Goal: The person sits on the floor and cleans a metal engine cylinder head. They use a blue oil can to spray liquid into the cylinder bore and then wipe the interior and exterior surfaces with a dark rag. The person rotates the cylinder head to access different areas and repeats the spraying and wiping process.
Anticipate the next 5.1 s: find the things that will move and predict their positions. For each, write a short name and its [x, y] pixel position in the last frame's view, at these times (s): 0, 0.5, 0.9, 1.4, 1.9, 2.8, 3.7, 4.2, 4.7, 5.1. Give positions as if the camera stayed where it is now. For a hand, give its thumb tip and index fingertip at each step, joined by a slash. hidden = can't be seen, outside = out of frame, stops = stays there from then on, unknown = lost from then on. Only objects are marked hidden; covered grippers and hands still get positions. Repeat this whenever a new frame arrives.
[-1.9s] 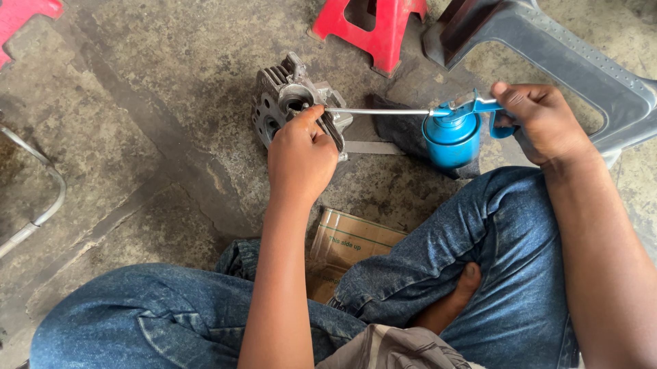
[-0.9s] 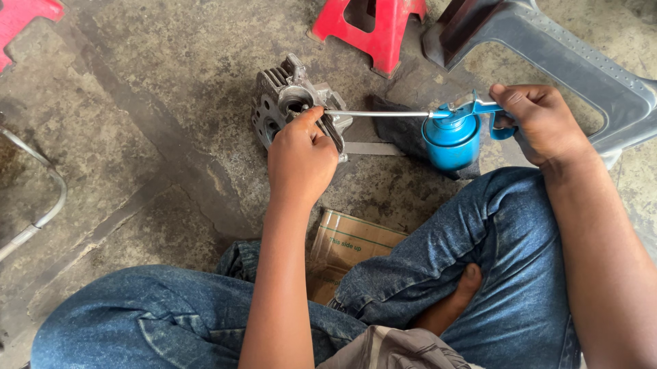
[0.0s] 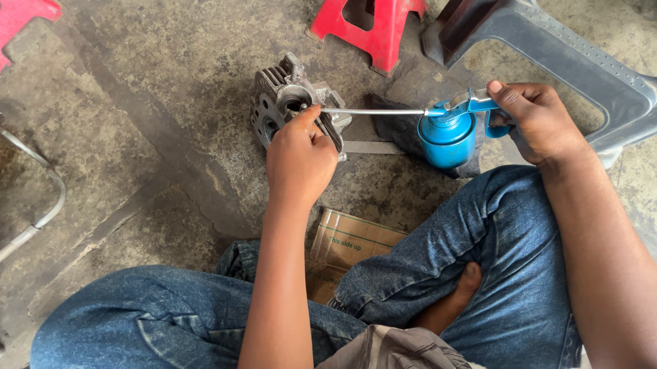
right hand: [494, 86]/[493, 109] [493, 89]/[489, 109] [491, 88]/[486, 109] [492, 86]/[491, 111] [491, 92]/[487, 110] [495, 87]/[488, 101] [490, 88]/[489, 111] [494, 87]/[488, 111] [489, 97]/[486, 110] [488, 101]/[485, 113]

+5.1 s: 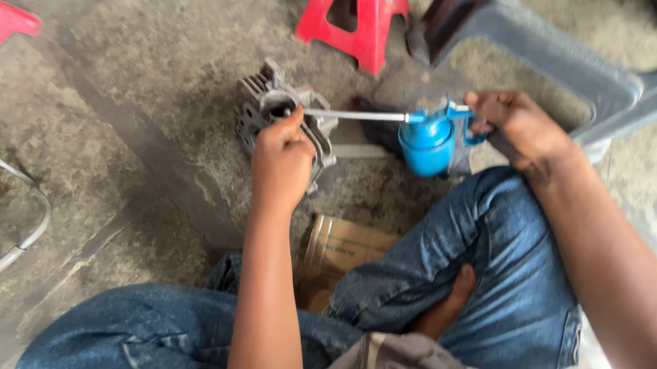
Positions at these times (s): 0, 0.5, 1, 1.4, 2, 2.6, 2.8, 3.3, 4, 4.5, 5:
blue oil can: [428, 144] [428, 141] [427, 140] [427, 143] [430, 142] [434, 142] [434, 141] [433, 142] [451, 123] [451, 98] [465, 101]
metal engine cylinder head: [286, 121] [288, 123] [288, 123] [288, 122] [290, 123] [288, 124] [286, 122] [288, 124] [291, 136] [288, 140] [280, 144]
dark grey rag: [387, 138] [387, 138] [387, 138] [387, 138] [387, 138] [387, 138] [387, 138] [387, 138] [387, 138] [387, 138] [404, 129]
left hand: [301, 147]/[301, 108] [300, 147]/[302, 108] [300, 148]/[301, 109] [301, 148]/[301, 107] [302, 150]/[304, 109] [300, 143]/[301, 109] [300, 147]/[301, 112] [300, 147]/[303, 112] [272, 142]/[288, 123] [294, 130]/[260, 88] [270, 142]/[212, 91]
right hand: [474, 102]/[472, 113] [477, 99]/[475, 114] [480, 103]/[476, 110] [481, 107]/[471, 109] [485, 100]/[479, 111] [485, 98]/[479, 110] [487, 99]/[477, 106] [487, 108]/[475, 106] [535, 59]/[501, 102] [504, 75]/[494, 85] [423, 174]/[413, 139]

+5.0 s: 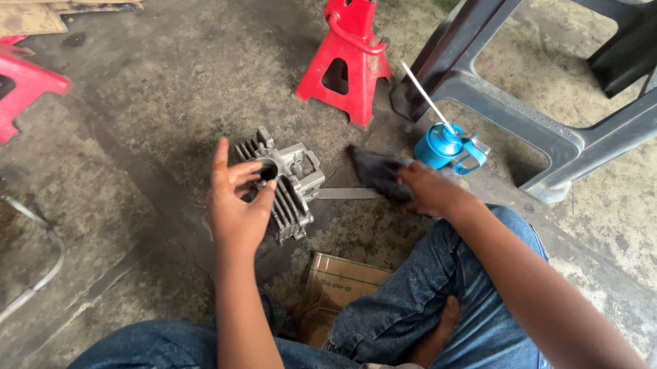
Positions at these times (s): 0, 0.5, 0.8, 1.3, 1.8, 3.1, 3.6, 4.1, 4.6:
metal engine cylinder head: [278, 184] [268, 192] [285, 189] [285, 189] [285, 189] [285, 189] [285, 189] [301, 184] [304, 181]
dark grey rag: [388, 175] [384, 227] [374, 281] [367, 244] [356, 232] [345, 243] [343, 267] [293, 288] [171, 273]
left hand: [271, 184]/[222, 142] [270, 192]/[239, 149] [360, 214]/[354, 200] [375, 215]/[370, 191] [368, 211]/[356, 206] [358, 195]/[357, 193] [401, 231]/[400, 220] [291, 154]/[269, 129] [295, 157]/[270, 126]
right hand: [406, 209]/[395, 178] [399, 148]/[399, 144] [360, 215]/[363, 198] [391, 201]/[383, 184] [394, 181]/[392, 170] [396, 181]/[381, 184] [401, 159]/[397, 160] [357, 192]/[354, 184] [340, 193]/[312, 181]

